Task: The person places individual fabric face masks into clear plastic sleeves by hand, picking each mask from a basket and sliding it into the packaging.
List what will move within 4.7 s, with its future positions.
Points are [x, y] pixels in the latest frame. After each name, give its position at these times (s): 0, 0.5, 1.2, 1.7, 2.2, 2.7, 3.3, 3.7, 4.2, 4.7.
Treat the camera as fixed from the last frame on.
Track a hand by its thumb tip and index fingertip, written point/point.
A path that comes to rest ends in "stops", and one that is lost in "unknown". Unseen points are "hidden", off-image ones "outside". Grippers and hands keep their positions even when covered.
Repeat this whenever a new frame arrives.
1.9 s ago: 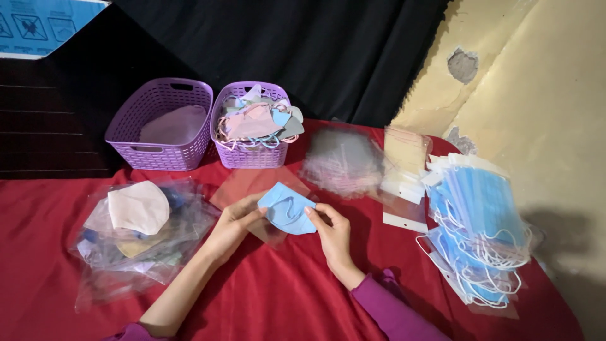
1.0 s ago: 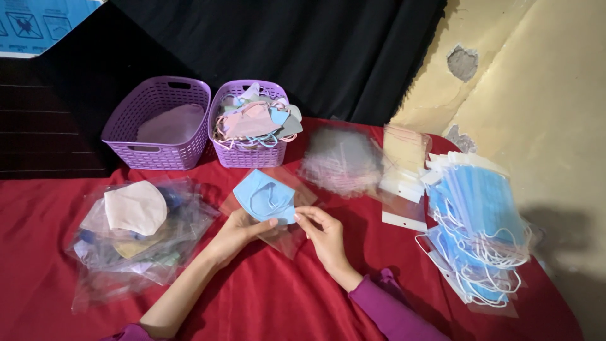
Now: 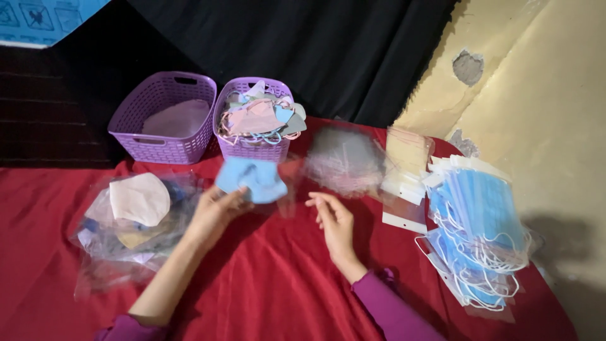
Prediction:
light blue fabric mask: [251, 180] [86, 150] [130, 185] stops
clear plastic sleeve: [258, 184] [90, 148] [132, 185] stops
pale pink fabric mask: [253, 117] [253, 117] [253, 117] [264, 107] [258, 108] [237, 106] [262, 227] [262, 226] [270, 233] [270, 233]
clear plastic sleeve: hidden hidden hidden hidden hidden hidden hidden [362, 176] [359, 184] [306, 207]
left hand: [245, 186]/[241, 190] [79, 177]/[78, 160] [193, 133]/[191, 126] [282, 128]/[267, 119] [263, 120]/[260, 102] [225, 115]/[215, 89] [252, 205]/[248, 180] [247, 206]/[248, 186] [269, 205]/[271, 187] [246, 171]/[287, 180]
right hand: [320, 200]/[311, 194] [340, 208]/[335, 200] [341, 208]/[335, 199] [339, 207]/[335, 198] [338, 209]/[332, 197] [337, 209]/[332, 197] [362, 195]/[362, 184] [367, 199]/[369, 196] [370, 190]/[371, 189] [317, 224]/[310, 223]

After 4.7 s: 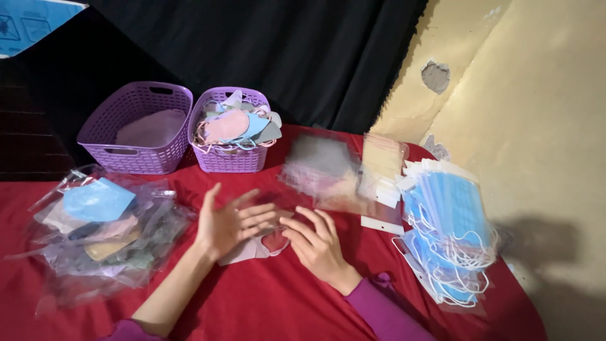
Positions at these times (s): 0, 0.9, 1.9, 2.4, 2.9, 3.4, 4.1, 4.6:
pale pink fabric mask: [246, 248] [246, 248] [286, 228] [292, 229] [290, 228] [302, 231] [305, 232] [293, 243]
clear plastic sleeve: [279, 216] [224, 194] [223, 189] [225, 190] [226, 190] [228, 191] [239, 208] [252, 206]
left hand: [219, 182]/[262, 190] [223, 182]/[227, 178] [214, 175]/[217, 172] [215, 176]/[216, 174] [214, 176]/[215, 174] [220, 177]/[221, 176] [234, 201]/[235, 193] [244, 200]/[246, 188]
right hand: [291, 233]/[284, 232] [278, 241]/[273, 237] [300, 236]/[301, 228] [305, 230]/[311, 206] [292, 247]/[289, 235] [310, 230]/[312, 225] [312, 232]/[310, 221] [298, 244]/[293, 234]

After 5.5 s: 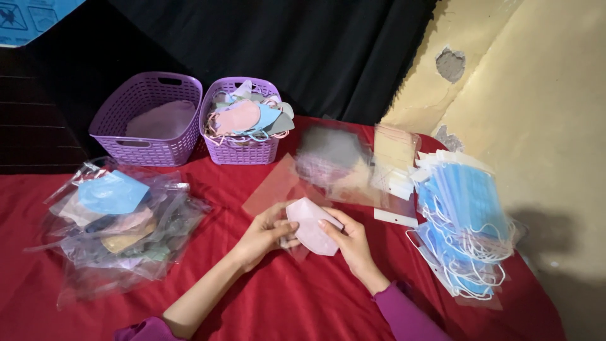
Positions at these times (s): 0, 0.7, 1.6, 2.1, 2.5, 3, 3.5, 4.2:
pale pink fabric mask: [313, 226] [306, 211] [292, 202] [291, 201] [278, 191] [129, 163] [124, 189] [124, 189]
clear plastic sleeve: [286, 204] [284, 203] [288, 208] [292, 206] [278, 200] [119, 166] [125, 191] [125, 191]
salmon pink fabric mask: [238, 117] [238, 117] [238, 117] [238, 117] [238, 117] [238, 117] [238, 117] [252, 108]
left hand: [299, 224]/[299, 202] [302, 224]/[299, 200] [303, 232]/[307, 216] [305, 236]/[313, 220] [280, 203]/[281, 217] [131, 184]/[98, 155] [145, 146]/[145, 138] [259, 119]/[247, 116]
right hand: [319, 222]/[320, 209] [330, 219]/[335, 210] [321, 232]/[314, 208] [312, 245]/[318, 203] [317, 236]/[309, 216] [340, 229]/[333, 215] stops

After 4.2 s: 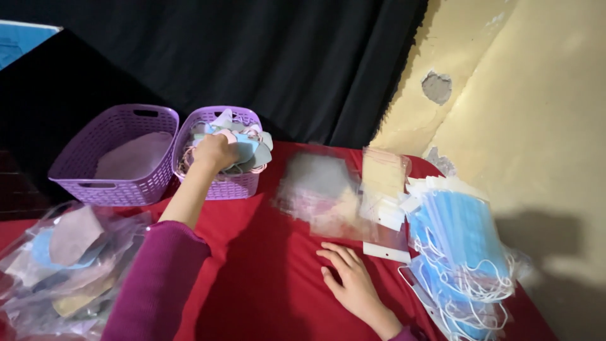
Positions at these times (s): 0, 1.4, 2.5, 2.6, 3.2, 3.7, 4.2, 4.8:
salmon pink fabric mask: [225, 138] [277, 273] [252, 263] [252, 264] [259, 268] [257, 264] [249, 261] [246, 263]
clear plastic sleeve: hidden hidden [344, 231] [340, 238] [310, 265] [305, 269] [287, 307] [220, 229]
left hand: [234, 148]/[223, 145] [258, 268]/[267, 268] [234, 257]/[231, 235] [230, 250]/[229, 236] [248, 265]/[259, 252] [247, 260]/[246, 250] [273, 297]/[284, 281] [213, 229]/[219, 225]
right hand: [324, 269]/[317, 253] [322, 271]/[316, 255] [337, 255]/[337, 253] [337, 255]/[337, 253] [329, 263]/[313, 258] [320, 281]/[316, 251] [306, 292]/[298, 262] [259, 296]/[250, 281]

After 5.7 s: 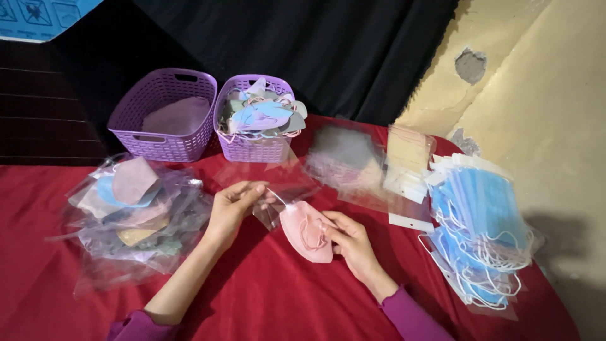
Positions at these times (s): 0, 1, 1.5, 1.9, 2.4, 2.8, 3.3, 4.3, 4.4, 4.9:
salmon pink fabric mask: [308, 231] [318, 218] [310, 219] [306, 212] [314, 211] [308, 230] [298, 228] [298, 225] [295, 223] [293, 219]
clear plastic sleeve: [267, 186] [280, 191] [290, 205] [285, 202] [302, 205] [294, 237] [293, 229] [305, 227] [305, 224] [297, 223]
left hand: [265, 186]/[269, 181] [286, 208]/[292, 199] [297, 229]/[305, 214] [288, 218]/[294, 199] [256, 193]/[283, 185] [284, 219]/[292, 204] [275, 205]/[283, 193] [280, 223]/[293, 193] [276, 223]/[286, 192] [276, 213]/[282, 206]
right hand: [324, 228]/[322, 216] [336, 223]/[329, 210] [328, 235]/[320, 213] [329, 223]/[328, 221] [338, 216]/[337, 213] [333, 221]/[333, 214] [330, 230]/[326, 218] [335, 222]/[328, 206] [355, 208]/[336, 202] [330, 224]/[328, 213]

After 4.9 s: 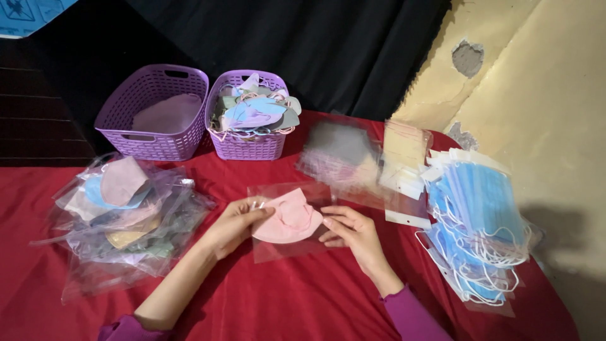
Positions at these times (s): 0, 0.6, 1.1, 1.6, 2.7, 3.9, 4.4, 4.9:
salmon pink fabric mask: [287, 218] [87, 142] [114, 192] stops
clear plastic sleeve: [292, 222] [84, 148] [96, 173] [105, 194] stops
lavender fabric mask: [254, 117] [254, 117] [254, 117] [254, 117] [294, 224] [297, 231] stops
clear plastic sleeve: hidden hidden hidden hidden [371, 194] [326, 226] [322, 223] [280, 178]
left hand: [270, 212]/[277, 204] [80, 179]/[83, 154] [158, 158]/[155, 148] [247, 132]/[250, 130] [272, 255]/[285, 237] [297, 205]/[298, 180] [306, 214]/[308, 194] [256, 173]/[255, 161]
right hand: [325, 221]/[323, 211] [342, 230]/[336, 220] [342, 234]/[336, 219] [343, 234]/[338, 218] [378, 213]/[377, 198] [368, 212]/[360, 197] [348, 227]/[347, 212] [322, 247]/[315, 232]

